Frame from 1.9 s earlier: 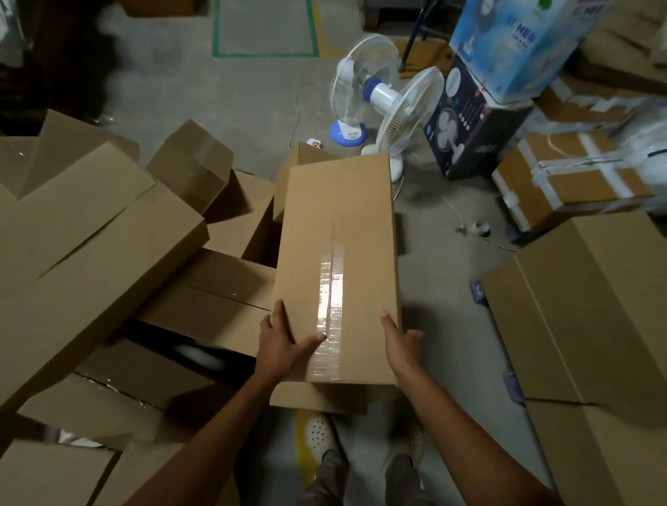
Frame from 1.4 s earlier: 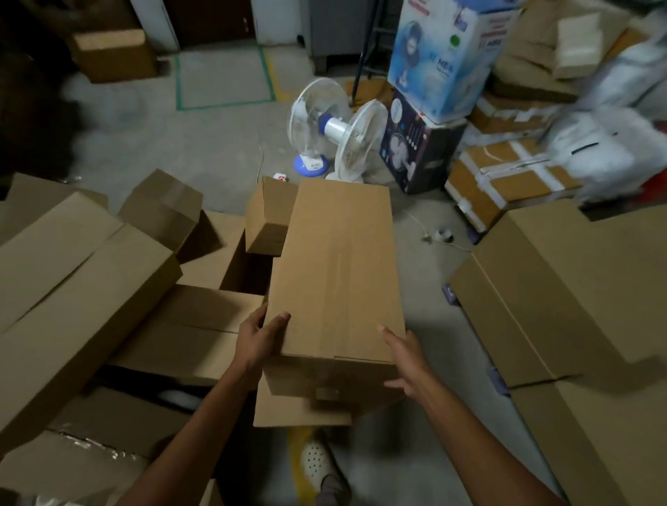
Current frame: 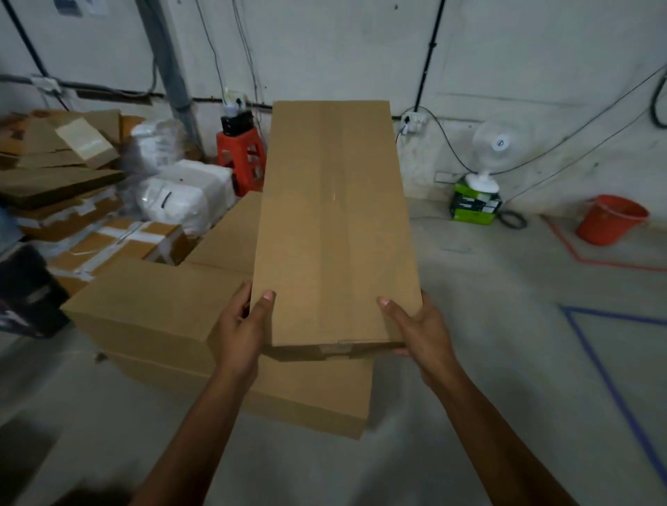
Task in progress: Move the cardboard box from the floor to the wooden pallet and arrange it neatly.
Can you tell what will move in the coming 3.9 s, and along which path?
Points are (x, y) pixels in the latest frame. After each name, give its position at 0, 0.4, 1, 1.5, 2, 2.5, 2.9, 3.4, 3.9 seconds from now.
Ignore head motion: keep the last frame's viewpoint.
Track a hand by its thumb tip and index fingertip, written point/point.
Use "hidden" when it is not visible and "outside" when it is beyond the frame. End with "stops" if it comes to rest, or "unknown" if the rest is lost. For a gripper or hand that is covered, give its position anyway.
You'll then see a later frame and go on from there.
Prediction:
taped brown cardboard box: (333, 227) (365, 202) (363, 187) (306, 188) (263, 199) (227, 241) (220, 256) stops
left hand: (273, 290)/(270, 280) (328, 244)/(326, 237) (367, 213)/(352, 210) (317, 202)/(303, 205) (296, 191)/(260, 207) (266, 253)/(228, 252) (258, 271)/(227, 270) (255, 268)/(228, 277) (257, 275)/(224, 278)
right hand: (382, 295)/(394, 286) (413, 236)/(415, 235) (418, 194)/(415, 195) (354, 175)/(347, 184) (298, 185)/(294, 193) (260, 227)/(258, 229) (256, 244)/(255, 242) (260, 253)/(248, 236) (267, 254)/(247, 237)

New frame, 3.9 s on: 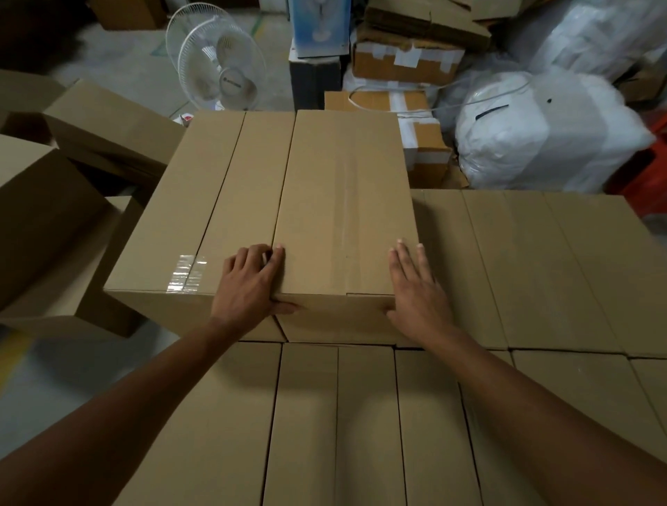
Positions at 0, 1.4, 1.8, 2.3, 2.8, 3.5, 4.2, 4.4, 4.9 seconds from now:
taped brown cardboard box: (42, 214) (42, 214) (42, 214) (42, 214) (42, 214) (42, 214) (42, 214) (42, 214) outside

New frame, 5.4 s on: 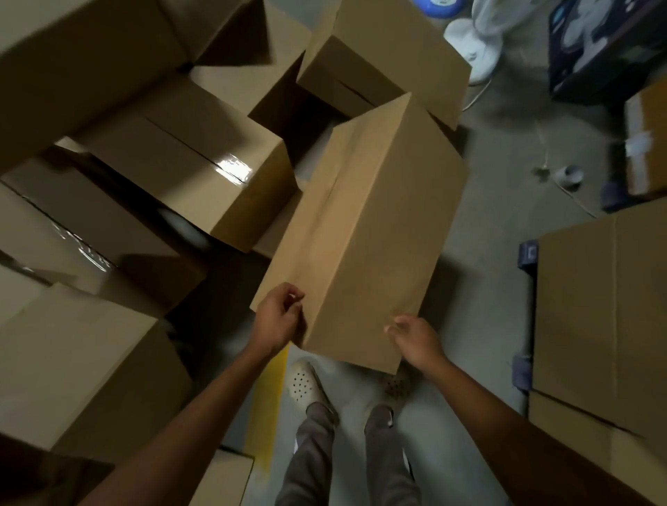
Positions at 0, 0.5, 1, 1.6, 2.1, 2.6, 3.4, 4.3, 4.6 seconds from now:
taped brown cardboard box: (365, 235) (396, 251) (428, 257) (467, 468) outside hidden hidden outside outside
left hand: (296, 306)/(303, 301) (356, 316)/(319, 296) (399, 292)/(399, 288) outside unknown
right hand: (386, 326)/(394, 324) (446, 324)/(425, 348) (503, 337)/(504, 336) outside unknown

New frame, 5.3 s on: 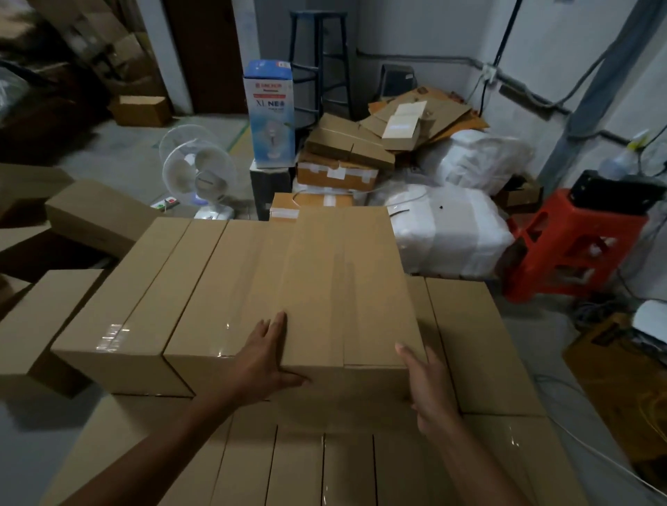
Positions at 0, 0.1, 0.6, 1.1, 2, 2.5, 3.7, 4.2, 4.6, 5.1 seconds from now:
taped brown cardboard box: (346, 308) (344, 308) (334, 309) (331, 308) (331, 307) (333, 307) (332, 313) stops
left hand: (316, 384)/(280, 307) (316, 378)/(287, 310) (314, 377)/(289, 326) (310, 373)/(288, 333) (307, 369)/(286, 343) (306, 369)/(286, 337) outside unknown
right hand: (396, 343)/(416, 338) (393, 344)/(412, 340) (373, 355)/(391, 349) (362, 354)/(380, 330) (366, 373)/(365, 334) (362, 373)/(367, 334) outside unknown

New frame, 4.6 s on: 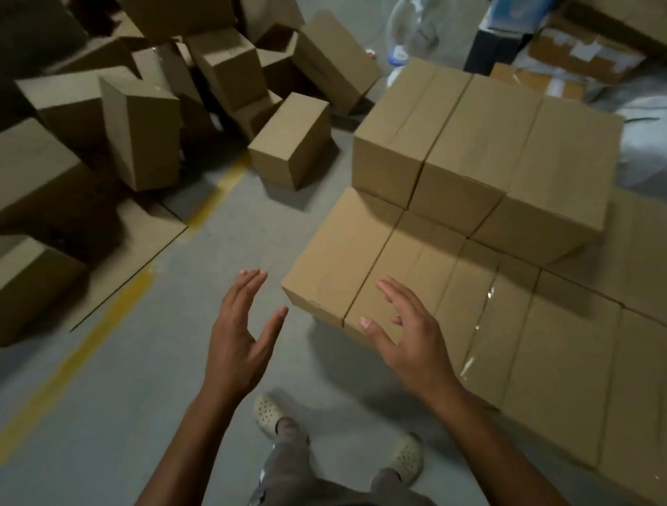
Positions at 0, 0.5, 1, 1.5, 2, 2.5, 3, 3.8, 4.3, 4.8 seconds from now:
stapled brown cardboard box: (291, 140) (291, 140) (291, 140) (291, 140) (291, 140) (291, 140) (293, 131) (266, 81) (252, 40) (223, 10)
left hand: (278, 306)/(261, 271) (83, 226)/(84, 203) (79, 102)/(72, 86) (117, 18)/(117, 13) (172, 8)/(183, 22) (224, 88)/(231, 101) (256, 127)/(262, 136) (242, 19)/(247, 21) outside outside
right hand: (359, 314)/(371, 278) (154, 216)/(182, 189) (137, 108)/(155, 87) (176, 27)/(192, 10) (229, 30)/(245, 29) (284, 99)/(292, 107) (290, 144)/(292, 157) (292, 27)/(303, 54) outside outside

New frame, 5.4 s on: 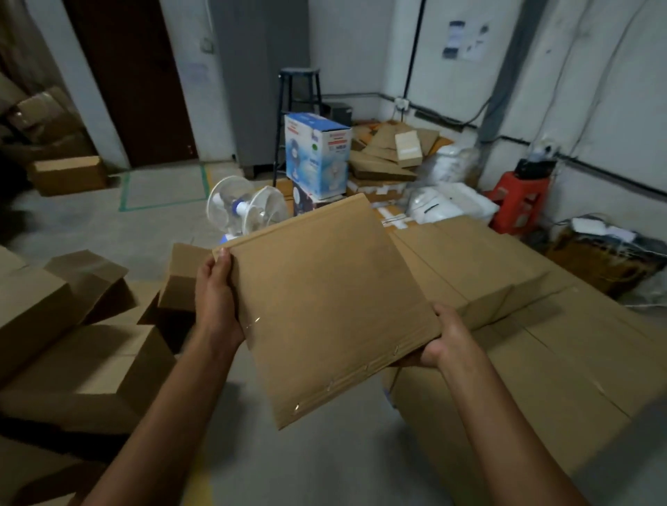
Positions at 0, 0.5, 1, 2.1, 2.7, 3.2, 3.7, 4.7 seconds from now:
stapled brown cardboard box: (328, 308) (538, 392) outside outside outside outside (651, 247) (519, 246)
left hand: (227, 249)/(234, 252) (477, 337)/(460, 333) outside outside outside outside outside (563, 262)/(536, 250)
right hand: (425, 310)/(400, 309) outside outside outside outside outside outside (572, 245)/(563, 247)

